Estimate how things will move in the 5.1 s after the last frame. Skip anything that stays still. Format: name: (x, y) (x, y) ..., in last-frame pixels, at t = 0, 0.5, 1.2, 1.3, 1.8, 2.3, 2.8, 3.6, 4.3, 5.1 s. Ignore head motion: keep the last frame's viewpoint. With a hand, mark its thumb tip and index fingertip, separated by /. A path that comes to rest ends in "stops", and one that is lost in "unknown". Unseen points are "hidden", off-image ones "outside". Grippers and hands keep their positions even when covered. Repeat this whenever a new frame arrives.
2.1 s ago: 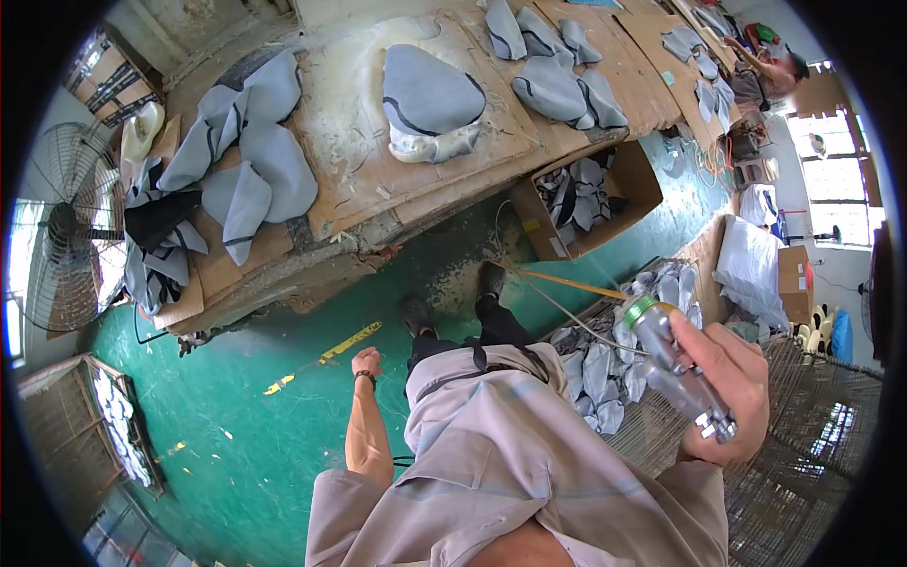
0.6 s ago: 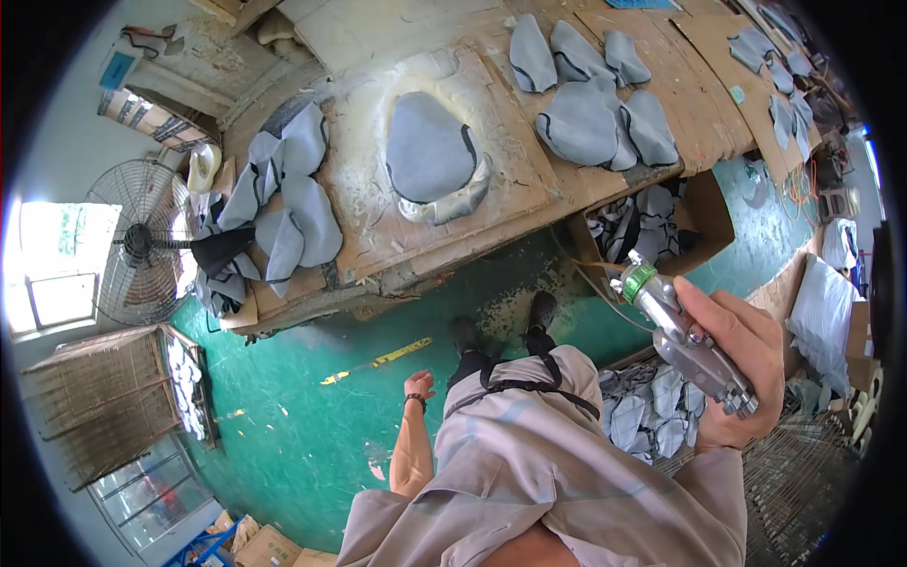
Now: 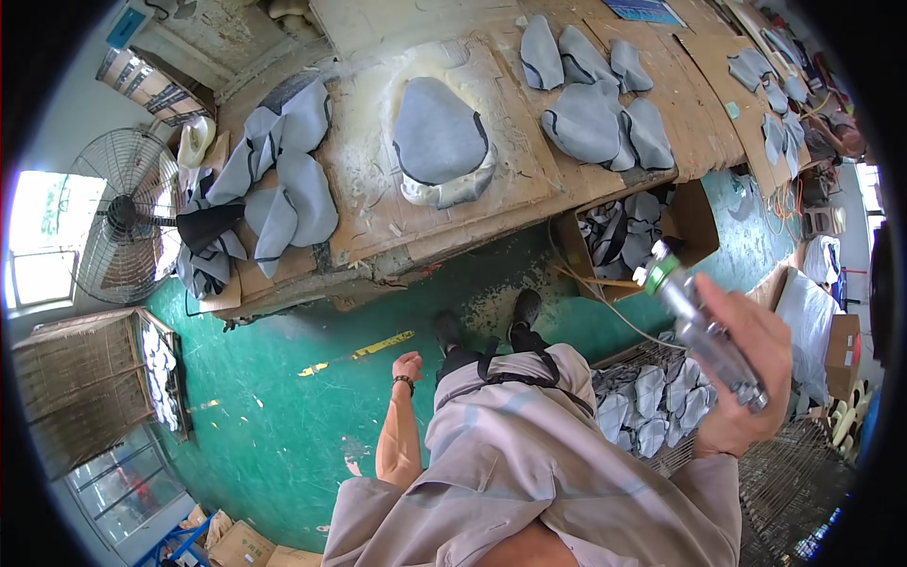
metal spray gun with green collar and hoses: (700, 323) (692, 348) (715, 352) (716, 351) (695, 309) (557, 302) (553, 263) (366, 125) (372, 157) (372, 157)
grey fabric shoe upper: (438, 132) (438, 132) (441, 130) (443, 129) (439, 127) (309, 152) (293, 165) (266, 259) (320, 198) (519, 219)
left hand: (420, 356)/(419, 351) (408, 273)/(405, 266) (412, 164)/(408, 157) (411, 162)/(407, 156) (403, 158)/(401, 154) (253, 173)/(247, 169) (242, 199)/(236, 189) (242, 289)/(232, 278) (282, 243)/(272, 226) (280, 234)/(283, 236)
right hand: (697, 369)/(694, 295) (705, 371)/(705, 306) (738, 362)/(738, 312) (739, 357)/(734, 307) (697, 328)/(698, 272) (609, 330)/(611, 259) (560, 275)/(569, 211) (356, 139)/(376, 136) (331, 200)/(339, 203) (528, 220)/(537, 206)

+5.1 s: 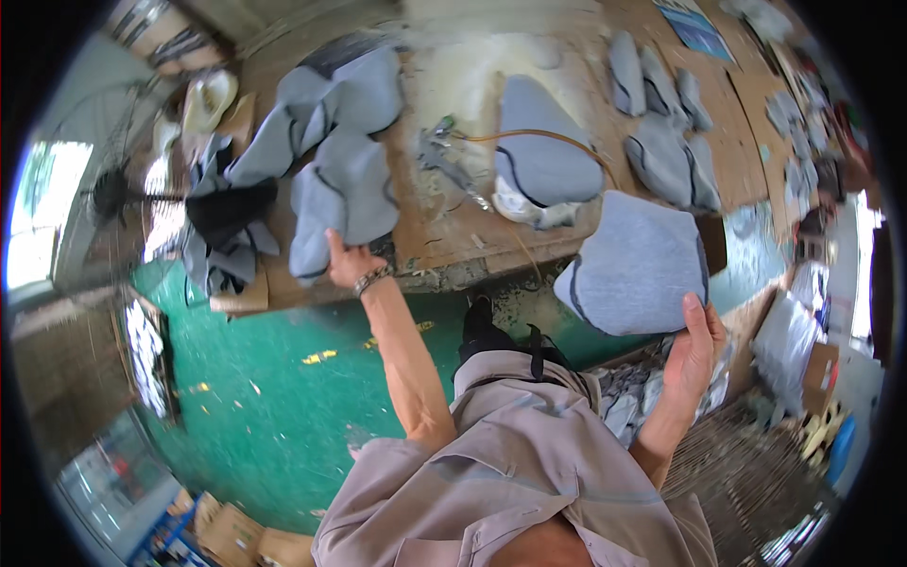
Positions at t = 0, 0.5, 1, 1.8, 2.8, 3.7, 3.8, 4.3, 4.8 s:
grey fabric shoe upper: (638, 266) (643, 379) (613, 469) (618, 477) (592, 469) stops
pair of grey fabric shoe uppers: (342, 197) (472, 248) (673, 352) (686, 393) (648, 452) (639, 445) stops
left hand: (329, 233)/(331, 234) (363, 263)/(322, 230) (699, 337)/(687, 312) (706, 372)/(700, 365) (648, 450)/(645, 442) (620, 398)/(615, 391) (621, 392)/(616, 385) (665, 339)/(660, 329) (667, 243)/(662, 238)
right hand: (691, 299)/(691, 283) (666, 422)/(656, 420) (629, 496)/(623, 492) (632, 502)/(625, 497) (587, 461)/(582, 462) (621, 449)/(618, 445) (607, 450)/(602, 446) (606, 398)/(601, 392) (593, 435)/(588, 436)

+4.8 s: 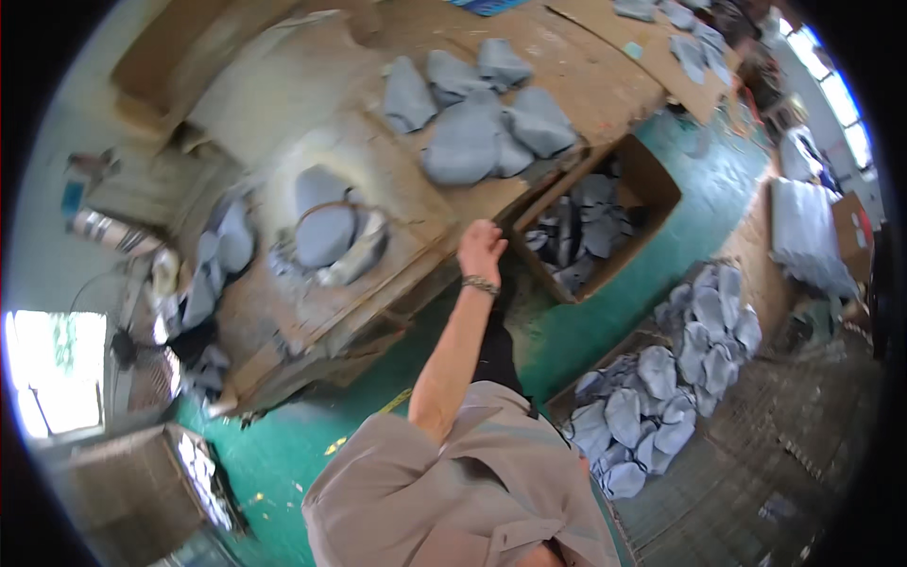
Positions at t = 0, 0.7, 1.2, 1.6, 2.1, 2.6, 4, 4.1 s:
pair of grey fabric shoe uppers: (469, 142) (462, 137) (479, 117) (571, 160) (726, 240) (757, 339) hidden hidden
grey fabric shoe upper: (540, 122) (540, 122) (545, 129) (633, 216) (718, 339) (724, 384) hidden hidden
left hand: (485, 222)/(485, 219) (483, 166)/(474, 176) (469, 143)/(476, 143) (533, 144)/(546, 160) (714, 230)/(710, 239) (749, 330)/(741, 332) (715, 314)/(713, 303) (704, 311)/(702, 304)
right hand: (576, 447)/(573, 450) (560, 190)/(562, 193) (572, 148)/(571, 150) (667, 239)/(662, 239) (727, 355)/(722, 354) (717, 391)/(710, 389) (729, 356)/(727, 349) (729, 368)/(730, 361)

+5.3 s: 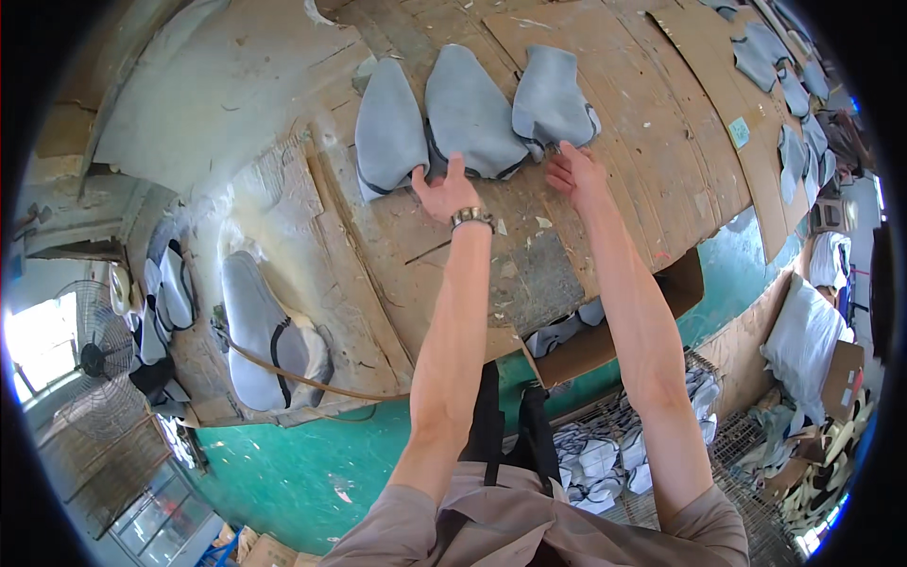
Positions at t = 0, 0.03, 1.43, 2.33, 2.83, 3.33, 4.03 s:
pair of grey fabric shoe uppers: (432, 123) (435, 123) (743, 388) (655, 398) (658, 391) stops
grey fabric shoe upper: (553, 99) (554, 100) (725, 498) (651, 458) (651, 458) hidden hidden
left hand: (452, 154)/(423, 166) (461, 152)/(429, 164) (770, 444)/(780, 421) (666, 423)/(671, 414) (677, 435)/(684, 415) (602, 432)/(600, 416) (186, 380)/(191, 371)
right hand: (559, 140)/(565, 148) (560, 141)/(566, 149) (716, 511)/(713, 509) (632, 454)/(622, 462) (677, 423)/(674, 414) (674, 439)/(673, 439) (301, 466)/(304, 468)

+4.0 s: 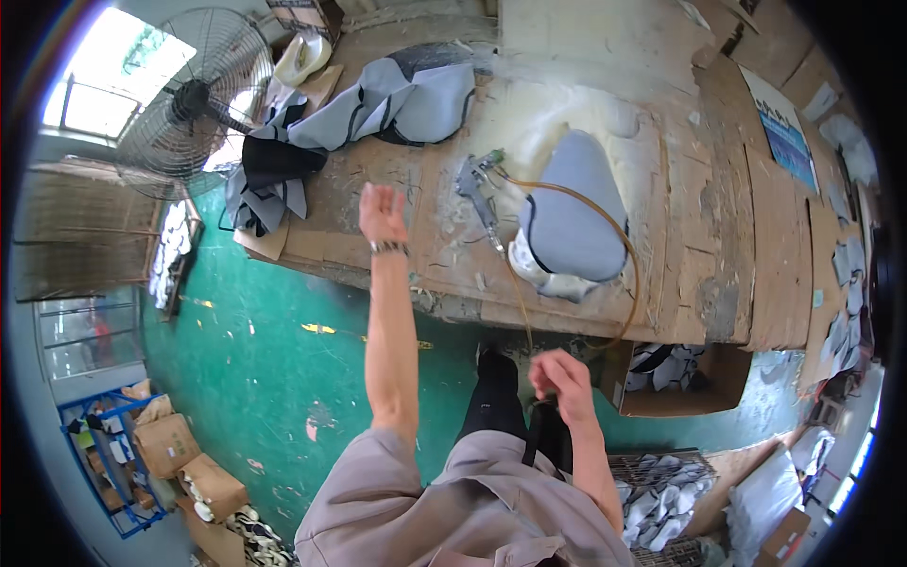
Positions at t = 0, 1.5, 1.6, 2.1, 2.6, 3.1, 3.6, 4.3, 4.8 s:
pair of grey fabric shoe uppers: (347, 109) (796, 181) (805, 341) outside (589, 511) stops
grey fabric shoe upper: (432, 103) (780, 325) (758, 429) outside (538, 508) stops
left hand: (367, 188)/(370, 185) (677, 53)/(686, 66) (768, 247)/(760, 254) (659, 553)/(662, 547) (589, 492)/(589, 482) (589, 492)/(584, 478) (582, 499)/(579, 486) (613, 456)/(610, 448) (556, 402)/(556, 395)
right hand: (551, 359)/(537, 364) (781, 383)/(775, 369) (747, 475)/(745, 463) outside (534, 494)/(524, 480) (567, 504)/(565, 497) (582, 506)/(585, 498) (551, 504)/(544, 502) (537, 495)/(536, 491)

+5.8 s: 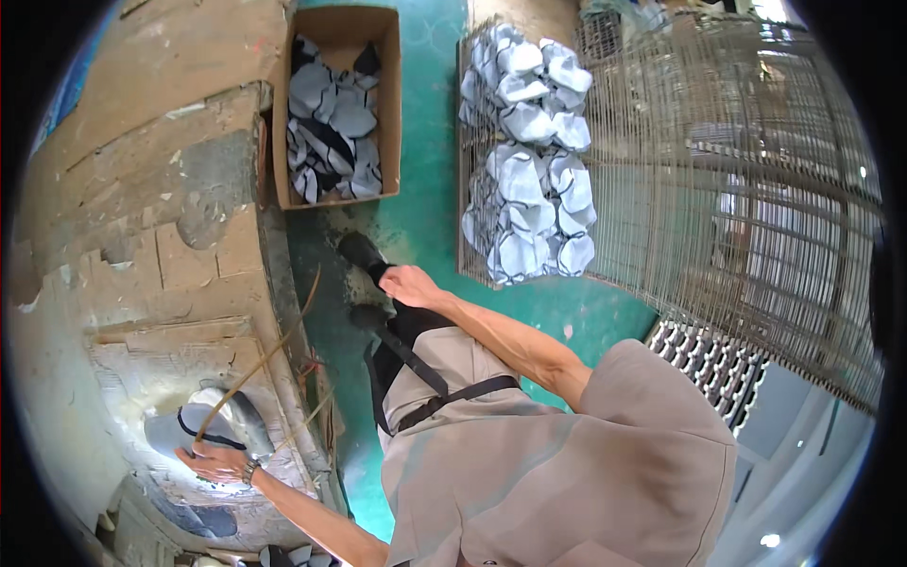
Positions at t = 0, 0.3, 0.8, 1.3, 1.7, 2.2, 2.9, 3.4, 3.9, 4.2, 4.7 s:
metal spray gun with green collar and hoses: hidden hidden hidden (224, 456) (224, 456) (224, 456) (232, 500) (249, 418) (395, 426) (456, 512) (484, 550)
left hand: (191, 447)/(177, 450) (194, 459)/(180, 458) (200, 460)/(189, 463) (200, 435)/(184, 451) (257, 495)/(253, 490) (263, 485)/(261, 464) (262, 526)/(254, 508) (386, 485)/(321, 497) (368, 407)/(343, 404) (389, 416)/(392, 414) (393, 425)/(391, 421)
right hand: (383, 285)/(386, 290) (237, 326)/(229, 308) (226, 318)/(206, 300) (217, 290)/(200, 280) (212, 431)/(195, 415) outside/(262, 553) (300, 513)/(283, 492) (306, 548)/(255, 522) (450, 499)/(377, 513) (488, 562)/outside outside

